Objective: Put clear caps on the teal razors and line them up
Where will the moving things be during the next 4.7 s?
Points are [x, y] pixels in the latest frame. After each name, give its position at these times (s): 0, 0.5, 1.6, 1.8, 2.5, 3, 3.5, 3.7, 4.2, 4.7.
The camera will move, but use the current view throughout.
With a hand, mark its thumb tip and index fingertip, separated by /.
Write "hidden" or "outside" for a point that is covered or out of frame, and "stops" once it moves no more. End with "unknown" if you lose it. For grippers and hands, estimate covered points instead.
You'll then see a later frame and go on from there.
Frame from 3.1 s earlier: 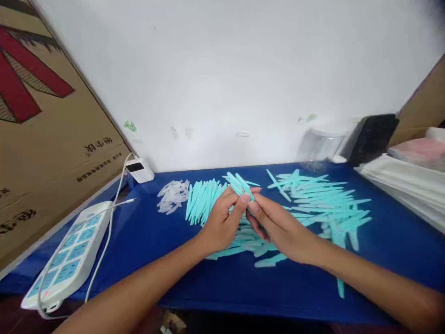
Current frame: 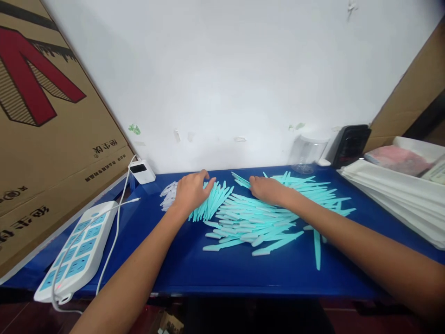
bunch of teal razors: [243, 182] [246, 179] [246, 194] [246, 194] [243, 184] [263, 164] [256, 174] [252, 175] [239, 190] [249, 181]
left hand: [213, 179]/[207, 179] [228, 184]/[222, 186] [233, 183]/[219, 198] [234, 182]/[221, 198] [231, 177]/[219, 194] [188, 164]/[179, 179] [180, 179]/[170, 190] [188, 164]/[181, 173] [216, 173]/[212, 185] [188, 174]/[180, 182]
right hand: [252, 188]/[253, 187] [251, 190]/[257, 198] [242, 198]/[262, 204] [241, 199]/[264, 203] [245, 189]/[262, 199] [268, 166]/[281, 178] [260, 175]/[273, 186] [257, 178]/[271, 188] [250, 195]/[269, 201] [253, 181]/[269, 192]

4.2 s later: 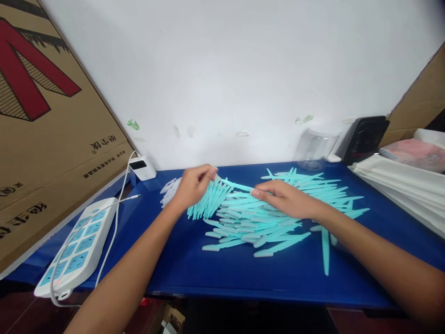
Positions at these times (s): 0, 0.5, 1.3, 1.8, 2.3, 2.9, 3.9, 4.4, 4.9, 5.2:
bunch of teal razors: [241, 187] [251, 178] [234, 179] [197, 182] hidden hidden hidden hidden hidden hidden
bunch of teal razors: hidden hidden hidden hidden hidden hidden [257, 179] [251, 186] [250, 187] [249, 183]
left hand: [216, 169]/[212, 182] [188, 171]/[180, 179] [245, 185]/[262, 189] [201, 180]/[194, 185] [202, 177]/[189, 186] [210, 180]/[195, 194] [223, 173]/[216, 178] [238, 185]/[229, 202] [241, 185]/[227, 199] [230, 176]/[221, 192]
right hand: [252, 193]/[273, 200] [256, 178]/[273, 190] [246, 199]/[248, 213] [250, 188]/[261, 205] [252, 186]/[267, 203] [254, 212]/[255, 196] [259, 187]/[271, 189] [247, 193]/[263, 198] [245, 195]/[265, 198] [249, 186]/[268, 195]

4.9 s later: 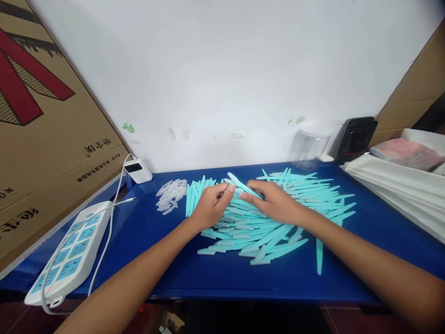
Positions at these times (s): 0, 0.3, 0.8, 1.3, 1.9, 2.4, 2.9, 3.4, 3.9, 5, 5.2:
bunch of teal razors: [243, 188] [242, 185] [241, 190] [242, 184] [245, 180] [243, 184] [240, 184] [241, 182] [257, 163] stops
left hand: [234, 187]/[220, 201] [223, 178]/[215, 194] [224, 178]/[214, 200] [216, 175]/[210, 197] [214, 174]/[210, 199] [212, 174]/[209, 195] [211, 171]/[210, 185] [213, 169]/[212, 184] [178, 165]/[173, 178] [188, 165]/[185, 178] [174, 181]/[170, 184]
right hand: [239, 197]/[258, 200] [242, 188]/[261, 196] [238, 195]/[252, 204] [241, 185]/[260, 197] [244, 180]/[259, 193] [244, 183]/[256, 197] [243, 185]/[249, 198] [244, 182]/[247, 194] [265, 162]/[262, 173] stops

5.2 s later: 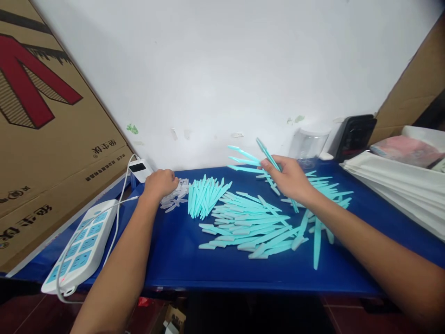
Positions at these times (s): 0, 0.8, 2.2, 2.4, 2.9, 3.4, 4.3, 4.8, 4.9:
bunch of teal razors: [256, 161] [245, 167] [242, 190] [240, 194] [235, 186] [253, 169] [227, 177] [196, 187] hidden
left hand: [177, 180]/[172, 183] [244, 189]/[254, 188] [228, 183]/[224, 181] [235, 194]/[228, 196] [225, 180]/[218, 194] [178, 169]/[172, 178] [230, 176]/[235, 182] [202, 181]/[193, 192] [199, 178]/[188, 191]
right hand: [262, 160]/[261, 170] [254, 169]/[251, 177] [239, 195]/[252, 204] [238, 201]/[247, 207] [243, 187]/[245, 197] [261, 169]/[259, 177] [238, 198]/[243, 204] [249, 181]/[258, 193] [249, 180]/[256, 192]

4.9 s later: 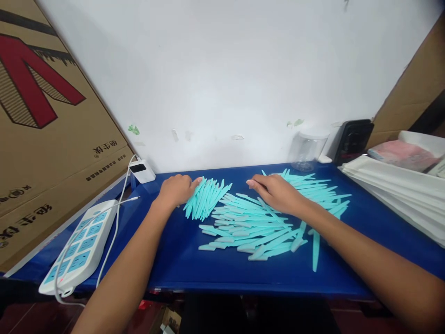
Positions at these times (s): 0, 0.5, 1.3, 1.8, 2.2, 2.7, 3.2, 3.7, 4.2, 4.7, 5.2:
bunch of teal razors: hidden hidden hidden hidden hidden hidden hidden hidden [240, 185] [242, 188] [241, 198]
left hand: [200, 179]/[188, 192] [194, 191]/[184, 204] [187, 177]/[182, 172] [184, 178]/[180, 174] [186, 178]/[182, 173] [184, 177]/[178, 174] [185, 164]/[183, 158] [264, 222]/[269, 226] [246, 190]/[245, 203] [230, 181]/[224, 194] [230, 180]/[221, 195]
right hand: [249, 182]/[256, 194] [250, 180]/[252, 191] [251, 179]/[251, 189] [252, 178]/[253, 189] [252, 178]/[252, 189] [251, 177]/[253, 187] [260, 167]/[259, 168] [253, 214]/[247, 196] [243, 185]/[245, 199] [239, 189]/[244, 201] [235, 199]/[246, 208]

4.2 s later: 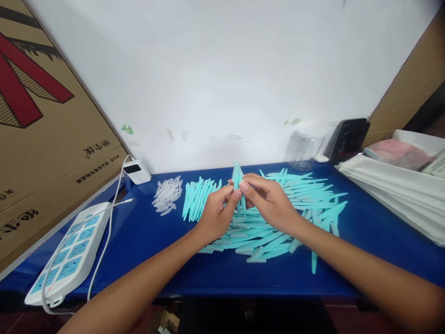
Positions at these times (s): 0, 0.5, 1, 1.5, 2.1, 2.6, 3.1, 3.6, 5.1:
bunch of teal razors: [238, 186] [240, 189] [240, 199] [235, 198] [245, 186] [248, 181] [239, 186] [194, 196] hidden
left hand: [244, 191]/[243, 205] [229, 182]/[223, 195] [228, 181]/[219, 196] [229, 181]/[215, 197] [174, 178]/[167, 186] [227, 182]/[222, 192] [242, 196]/[235, 208] [199, 191]/[193, 197] [229, 188]/[223, 191]
right hand: [241, 186]/[244, 201] [237, 190]/[243, 202] [233, 201]/[245, 209] [234, 205]/[242, 214] [244, 190]/[250, 200] [245, 178]/[242, 188] [237, 188]/[237, 197] [246, 181]/[247, 189] [245, 194]/[250, 195]

